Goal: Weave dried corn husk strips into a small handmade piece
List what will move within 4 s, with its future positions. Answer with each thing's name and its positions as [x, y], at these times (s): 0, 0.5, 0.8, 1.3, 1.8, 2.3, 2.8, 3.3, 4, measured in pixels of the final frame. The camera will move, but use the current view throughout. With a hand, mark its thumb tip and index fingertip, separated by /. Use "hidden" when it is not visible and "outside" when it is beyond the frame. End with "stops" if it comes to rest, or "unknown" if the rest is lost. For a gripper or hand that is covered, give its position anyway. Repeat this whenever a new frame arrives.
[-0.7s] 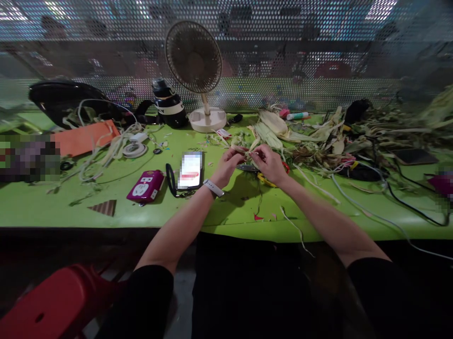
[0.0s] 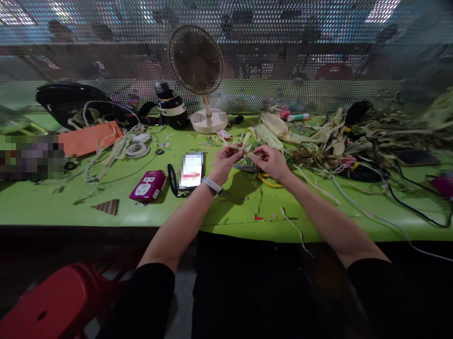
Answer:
left hand: [246, 153]/[240, 148] [251, 159]/[247, 155] [253, 163]/[252, 160] [250, 156]/[245, 155] [254, 171]/[252, 168] [253, 161]/[249, 156] [251, 155]/[247, 155] [249, 154]/[245, 154] [254, 158]/[248, 156]
right hand: [248, 157]/[253, 156] [250, 159]/[249, 158] [252, 154]/[252, 155] [254, 152]/[256, 148] [252, 161]/[249, 163] [255, 152]/[255, 153] [256, 151]/[256, 152] [253, 150]/[259, 145] [252, 153]/[254, 148]

